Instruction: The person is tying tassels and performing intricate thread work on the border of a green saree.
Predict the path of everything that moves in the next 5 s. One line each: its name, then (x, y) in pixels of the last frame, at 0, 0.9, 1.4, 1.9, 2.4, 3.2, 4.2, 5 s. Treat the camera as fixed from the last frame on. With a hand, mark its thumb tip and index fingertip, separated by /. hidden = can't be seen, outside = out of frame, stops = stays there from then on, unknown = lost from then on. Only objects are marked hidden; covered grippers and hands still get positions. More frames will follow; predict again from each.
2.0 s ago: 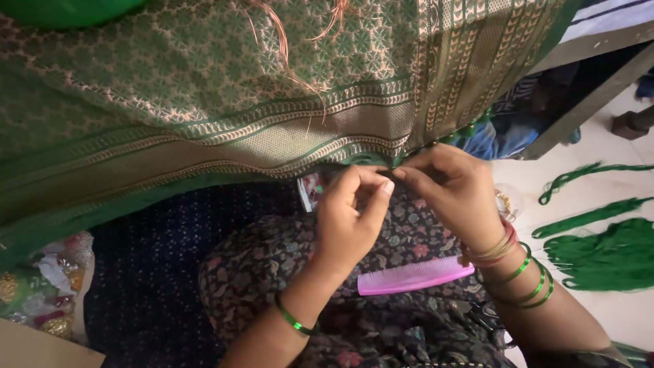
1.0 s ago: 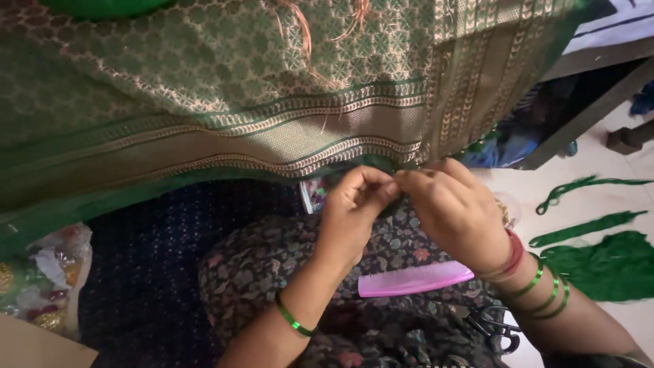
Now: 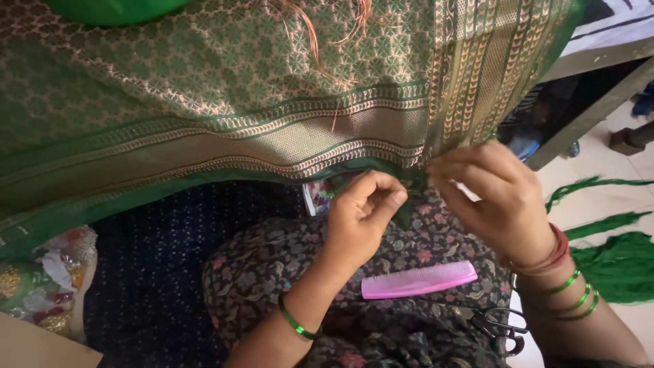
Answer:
green saree with gold border: (315, 100) (302, 105) (304, 100) (301, 102) (304, 100) (304, 102) (297, 98) (297, 93)
small bundle of green thread: (404, 210) (412, 192) (403, 191) hidden hidden hidden (396, 201) hidden
left hand: (404, 195)/(400, 194) (405, 201)/(401, 195) (389, 180)/(384, 182) (386, 176)/(382, 179) (392, 181)/(388, 177) (391, 185)/(384, 174) (394, 183)/(390, 181) (391, 191)/(389, 187)
right hand: (440, 170)/(441, 161) (416, 184)/(419, 177) (423, 180)/(412, 170) (420, 178)/(414, 169) (411, 174)/(405, 165) (399, 181)/(393, 168) (415, 183)/(416, 183) (409, 192)/(407, 186)

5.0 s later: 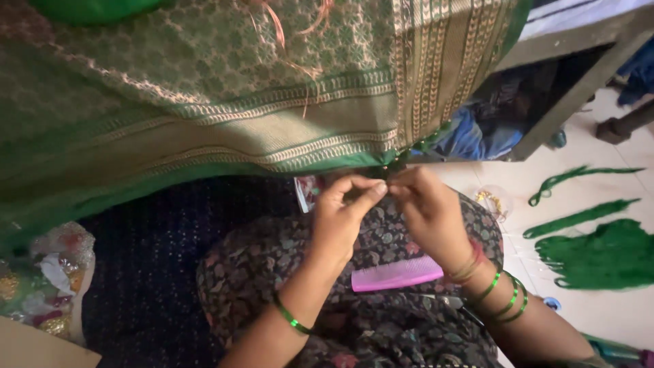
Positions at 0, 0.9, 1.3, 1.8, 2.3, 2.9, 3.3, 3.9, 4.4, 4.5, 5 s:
green saree with gold border: (288, 92) (281, 91) (286, 98) (285, 108) (285, 98) (278, 102) (284, 101) (277, 107) (277, 107) (277, 107) (315, 94)
black-handled scissors: (452, 303) (462, 323) (486, 308) (470, 235) (497, 209) (455, 169) (447, 165) (429, 285) (417, 286) stops
small bundle of green thread: hidden hidden hidden hidden (374, 182) (376, 189) (378, 189) (329, 265) (326, 255) (328, 241) hidden
copper thread strand: hidden hidden (381, 145) (377, 165) hidden hidden hidden hidden hidden hidden hidden
left hand: (381, 189)/(378, 185) (373, 140)/(370, 143) (374, 152)/(373, 154) (368, 173)/(367, 174) (384, 143)/(383, 157) (374, 164)/(386, 167) (376, 167)/(385, 170) (329, 284)/(338, 286) (306, 270)/(316, 272) (299, 256)/(309, 258) (416, 144)/(420, 160)
right hand: (398, 189)/(396, 184) (496, 357)/(491, 327) (508, 340)/(488, 330) (496, 278)/(487, 270) (514, 263)/(533, 245) (476, 221)/(491, 178) (472, 217)/(494, 177) (464, 290)/(448, 281) (346, 238)/(340, 239) (350, 230)/(349, 229) (423, 188)/(419, 162)

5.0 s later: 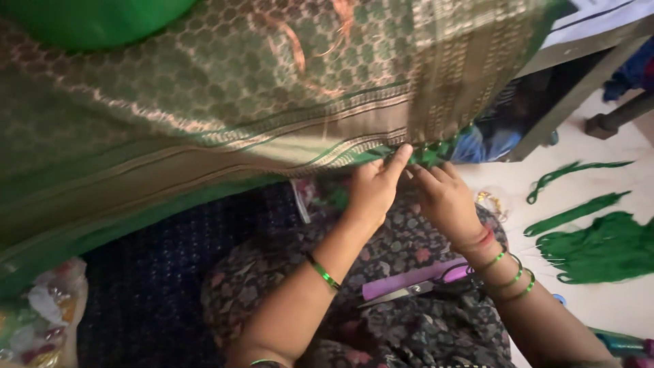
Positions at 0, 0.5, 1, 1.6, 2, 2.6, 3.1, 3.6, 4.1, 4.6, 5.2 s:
green saree with gold border: (305, 109) (307, 113) (296, 122) (285, 122) (290, 122) (287, 121) (283, 121) (294, 123) (274, 118) (283, 121) (278, 117)
small bundle of green thread: hidden hidden hidden (386, 206) (370, 218) (384, 221) (419, 139) (395, 239) (361, 197) (370, 194) (371, 211)
thin metal needle: hidden hidden hidden hidden hidden (389, 178) (499, 80) hidden hidden hidden hidden
left hand: (407, 152)/(411, 167) (368, 181)/(370, 168) (372, 202)/(370, 189) (374, 190)/(384, 187) (374, 186)/(381, 184) (368, 189)/(378, 209) (368, 176)/(380, 177) (383, 203)/(385, 199) (353, 195)/(356, 189) (369, 193)/(373, 188) (365, 172)/(366, 173)
right hand: (416, 194)/(411, 169) (399, 191)/(394, 192) (402, 203)/(393, 200) (400, 212)/(406, 206) (389, 194)/(396, 186) (410, 166)/(424, 163) (537, 74)/(515, 85) (454, 264)/(434, 268) (363, 168)/(352, 171) (378, 186)/(369, 181) (382, 200)/(360, 210)

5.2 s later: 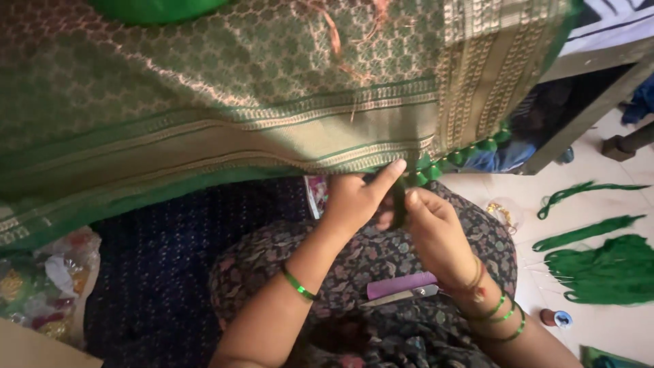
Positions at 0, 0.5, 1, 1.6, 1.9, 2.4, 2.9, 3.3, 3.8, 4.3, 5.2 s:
green saree with gold border: (331, 99) (336, 95) (335, 100) (339, 99) (332, 96) (331, 91) (343, 99) (336, 92) (336, 94) (341, 97) (346, 88)
small bundle of green thread: (399, 204) (415, 199) (396, 209) (397, 194) (396, 200) (397, 202) (398, 203) hidden hidden hidden hidden
left hand: (398, 164)/(397, 166) (395, 179)/(399, 177) (396, 184)/(408, 183) (387, 183)/(386, 178) (398, 174)/(399, 183) (390, 164)/(396, 158) (409, 176)/(408, 183) (383, 164)/(393, 166) (391, 173)/(401, 176) (396, 173)/(406, 175) (375, 170)/(380, 163)
right hand: (412, 194)/(387, 202) (431, 185)/(403, 201) (392, 219)/(382, 235) (406, 165)/(398, 161) (401, 176)/(387, 182) (397, 136)/(382, 129) (412, 208)/(405, 209) (629, 175)/(622, 187) (392, 222)/(377, 185) (398, 229)/(402, 189) (371, 160)/(358, 149)

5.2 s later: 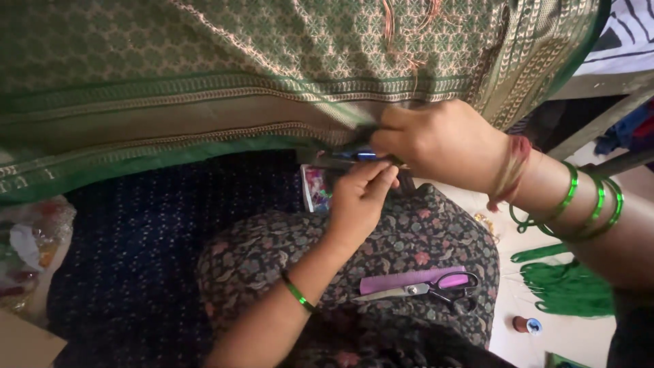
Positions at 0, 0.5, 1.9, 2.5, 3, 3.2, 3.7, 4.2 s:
green saree with gold border: (373, 88) (379, 85) (364, 96) (371, 93) (365, 94) (351, 96) (357, 96) (350, 95)
left hand: (394, 172)/(398, 166) (397, 167)/(395, 160) (398, 187)/(401, 181) (402, 181)/(396, 171) (412, 183)/(413, 178) (404, 183)/(398, 177) (406, 184)/(398, 180) (409, 186)/(404, 185)
right hand: (397, 161)/(387, 148) (400, 148)/(393, 137) (414, 192)/(419, 179) (413, 172)/(390, 160) (428, 177)/(432, 170) (420, 175)/(417, 177) (414, 178)/(411, 180) (412, 174)/(419, 173)

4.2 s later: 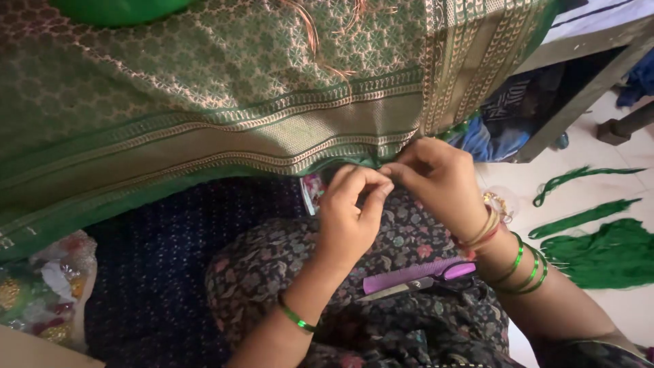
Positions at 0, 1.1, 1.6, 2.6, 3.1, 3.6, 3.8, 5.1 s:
small bundle of green thread: hidden hidden (390, 201) (382, 193) (369, 201) (379, 196) (374, 200) (379, 206)
left hand: (387, 184)/(382, 183) (370, 187)/(370, 177) (376, 199)/(383, 190) (367, 191)/(370, 181) (356, 172)/(353, 176) (365, 180)/(363, 182) (364, 177)/(360, 179) (375, 183)/(373, 182)
right hand: (392, 169)/(399, 167) (394, 183)/(381, 171) (399, 156)/(395, 152) (401, 187)/(396, 180) (409, 186)/(391, 178) (391, 186)/(393, 174) (400, 181)/(402, 174) (385, 180)/(391, 156)

